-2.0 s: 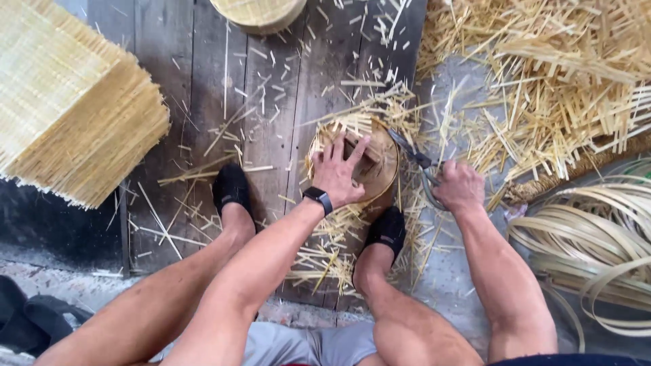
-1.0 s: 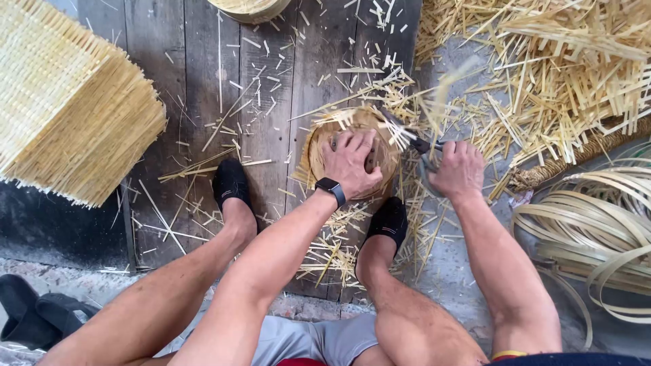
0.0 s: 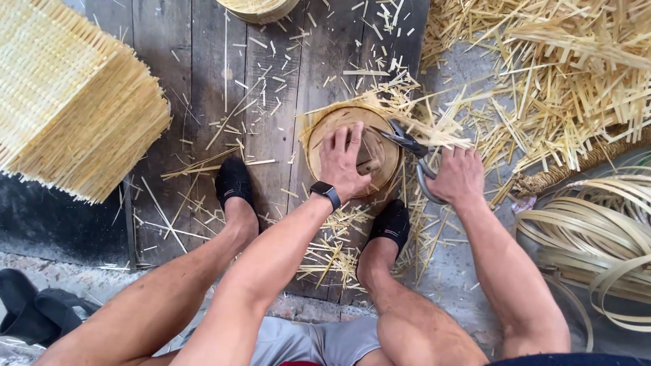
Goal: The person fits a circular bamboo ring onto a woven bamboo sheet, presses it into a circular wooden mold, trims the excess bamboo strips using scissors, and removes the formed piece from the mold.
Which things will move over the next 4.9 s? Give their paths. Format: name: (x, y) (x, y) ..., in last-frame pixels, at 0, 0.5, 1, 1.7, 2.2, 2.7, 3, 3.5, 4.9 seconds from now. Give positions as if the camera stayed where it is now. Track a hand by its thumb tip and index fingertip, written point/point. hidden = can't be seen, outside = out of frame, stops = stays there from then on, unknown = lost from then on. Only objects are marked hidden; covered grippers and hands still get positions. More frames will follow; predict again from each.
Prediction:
large metal scissors: (417, 153) (421, 156) (418, 168) (435, 172) (425, 162) (473, 159) (486, 158) (488, 152) (488, 152)
round wooden mold: (353, 153) (357, 152) (361, 160) (358, 159) (356, 159) (353, 157) (358, 170) (367, 174) (363, 157)
round woven bamboo tray: (352, 150) (356, 150) (361, 159) (359, 159) (356, 159) (354, 156) (360, 168) (370, 171) (363, 157)
left hand: (372, 171)/(363, 121) (377, 177)/(374, 126) (360, 192)/(387, 146) (384, 179)/(373, 129) (369, 193)/(383, 152) (369, 180)/(375, 151) (353, 120)/(342, 107) (376, 122)/(368, 125) (337, 186)/(334, 176)
right hand: (418, 167)/(448, 157) (419, 162)/(450, 148) (426, 167)/(447, 155) (439, 171)/(456, 161) (427, 169)/(451, 156) (471, 156)/(494, 156) (450, 189)/(471, 187) (404, 165)/(407, 167) (390, 186)/(395, 183)

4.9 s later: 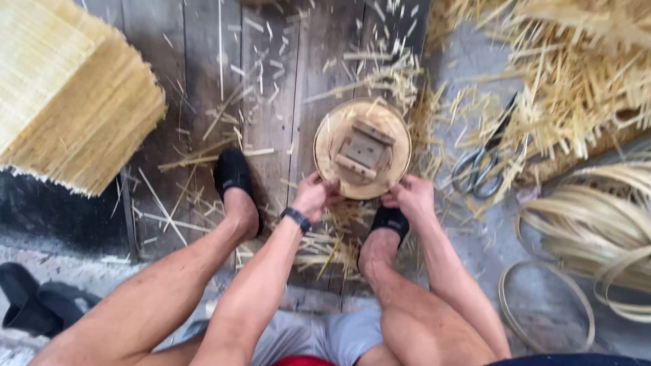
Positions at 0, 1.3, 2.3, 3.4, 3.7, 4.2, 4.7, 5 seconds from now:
round wooden mold: (362, 148) (448, 156) (468, 160) (353, 140) (354, 143) hidden hidden hidden
round woven bamboo tray: (362, 148) (345, 130) outside stops
woven bamboo sheet: (41, 61) (41, 61) (41, 61) (41, 61) (15, 72) (353, 140) (358, 134) (361, 123)
left hand: (336, 178)/(333, 167) (305, 153)/(312, 152) outside (187, 96)/(166, 62) (3, 82)/outside (325, 210)/(328, 201) (303, 141)/(298, 135) (310, 132)/(306, 121)
right hand: (390, 178)/(395, 174) (439, 200)/(490, 146) (463, 188)/(514, 149) (399, 165)/(392, 160) (406, 172)/(398, 169) (420, 164)/(402, 156) (395, 160)/(406, 146) (495, 177)/(520, 169)

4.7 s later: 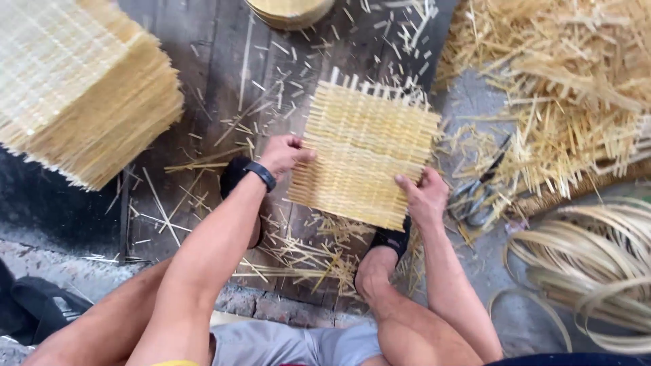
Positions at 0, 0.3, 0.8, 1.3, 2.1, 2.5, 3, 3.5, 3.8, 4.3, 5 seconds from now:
thin bamboo ring: hidden hidden outside outside (397, 251) (406, 142) (402, 181) (376, 146) (370, 142) stops
left hand: (313, 153)/(309, 148) (321, 146)/(316, 137) (302, 113)/(289, 98) (391, 139)/(391, 126) (407, 134)/(391, 187) (337, 108)/(358, 125) (343, 104)/(337, 127) (331, 128)/(331, 123) (326, 132)/(324, 128) stops
right hand: (398, 177)/(407, 166) (484, 196)/(504, 191) (634, 294)/(645, 304) outside (398, 186)/(398, 178) (500, 147)/(472, 144) (496, 149)/(480, 184) (427, 152)/(434, 148) (420, 152)/(425, 145) (416, 155)/(421, 150) (416, 159)/(420, 152)

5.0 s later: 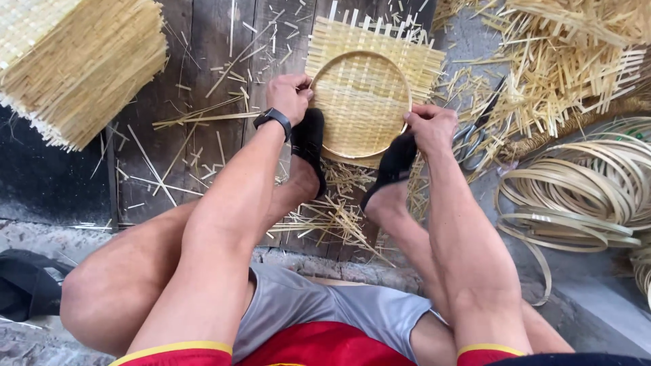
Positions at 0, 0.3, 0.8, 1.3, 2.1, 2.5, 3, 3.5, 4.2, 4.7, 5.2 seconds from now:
large metal scissors: (478, 132) (478, 132) (478, 132) (478, 132) (478, 132) (478, 132) (473, 132) (480, 133) (451, 146) (429, 123) (424, 117)
round wooden mold: hidden hidden hidden hidden (368, 123) (373, 109) (385, 83) (368, 98) (366, 108) (369, 117) (369, 115)
woven bamboo sheet: (364, 102) (367, 103) (385, 95) (367, 100) (375, 127) (385, 103) (398, 71) (373, 89) (369, 101) (372, 111) (372, 109)
thin bamboo ring: (360, 105) (362, 114) (376, 108) (365, 110) hidden hidden hidden hidden hidden hidden hidden
left hand: (309, 94)/(311, 85) (321, 92)/(318, 81) (377, 60)/(380, 58) (376, 54)/(360, 70) (346, 167)/(359, 156) (387, 126)/(354, 81) (393, 125)/(396, 75) (381, 130)/(363, 74) (374, 134)/(360, 72) (374, 143)/(369, 81) (372, 142)/(378, 84)
right hand: (408, 116)/(412, 110) (382, 128)/(403, 98) (336, 147)/(346, 104) (392, 62)/(392, 70) (462, 175)/(463, 174) (486, 136)/(513, 144) (462, 150)/(478, 152) (452, 160)/(454, 160) (423, 157)/(437, 167) (431, 137)/(445, 135) (421, 134)/(438, 127)

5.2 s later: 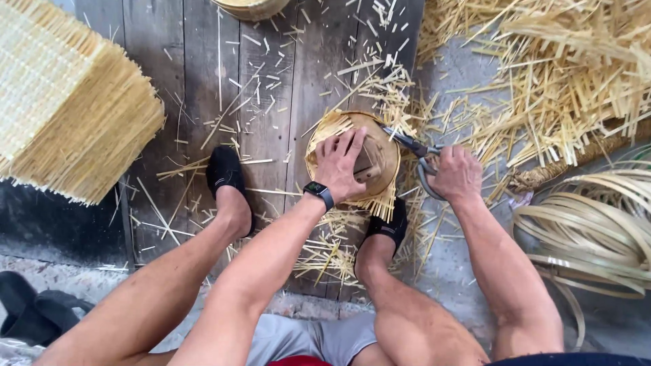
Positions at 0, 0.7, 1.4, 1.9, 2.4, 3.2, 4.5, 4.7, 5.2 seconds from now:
large metal scissors: (420, 155) (417, 149) (428, 150) (425, 152) (426, 152) (427, 162) (432, 167) (421, 157) (477, 134)
left hand: (365, 183)/(364, 127) (373, 180)/(358, 125) (366, 182)/(346, 124) (350, 182)/(367, 127) (364, 184)/(352, 126) (348, 189)/(362, 129) (356, 189)/(367, 132) (370, 190)/(366, 133) (360, 198)/(379, 149)
right hand: (426, 165)/(445, 157) (428, 158)/(445, 154) (433, 164)/(457, 154) (431, 159)/(448, 158) (434, 161)/(453, 154) (429, 159)/(443, 158) (434, 163)/(446, 159) (424, 165)/(446, 152) (464, 129)/(478, 132)

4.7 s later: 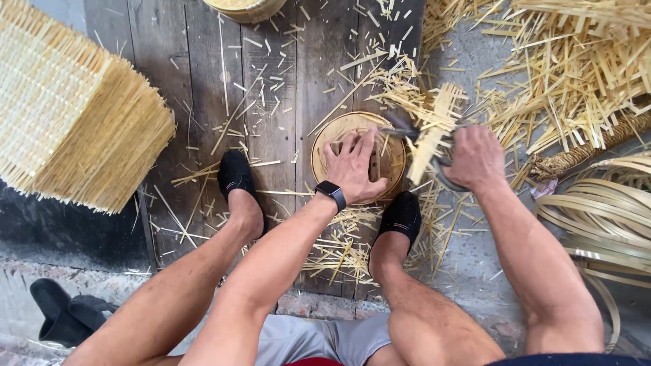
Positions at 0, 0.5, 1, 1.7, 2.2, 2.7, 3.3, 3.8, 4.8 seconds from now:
large metal scissors: (427, 147) (487, 121) (496, 127) stops
round wooden mold: (358, 158) (362, 155) (368, 158) (374, 160) (374, 154) (370, 144) (385, 149) (497, 173) (375, 155)
woven bamboo sheet: (358, 158) (362, 155) (368, 158) (374, 160) (374, 155) (366, 144) (368, 136) (339, 128) outside
left hand: (382, 185)/(375, 127) (372, 193)/(390, 142) (373, 111)/(366, 107) (337, 135)/(331, 130) (335, 160)/(337, 157) (341, 165)/(341, 154) (334, 127)/(344, 120) (359, 166)/(348, 131) (259, 18)/(266, 7)
right hand: (439, 158)/(462, 142) (481, 117)/(497, 120) (440, 157)/(460, 146) (413, 167)/(416, 165) (415, 171)/(409, 169) (411, 164)/(413, 158) (392, 172)/(397, 159) (521, 189)/(502, 155) (417, 175)/(415, 152)

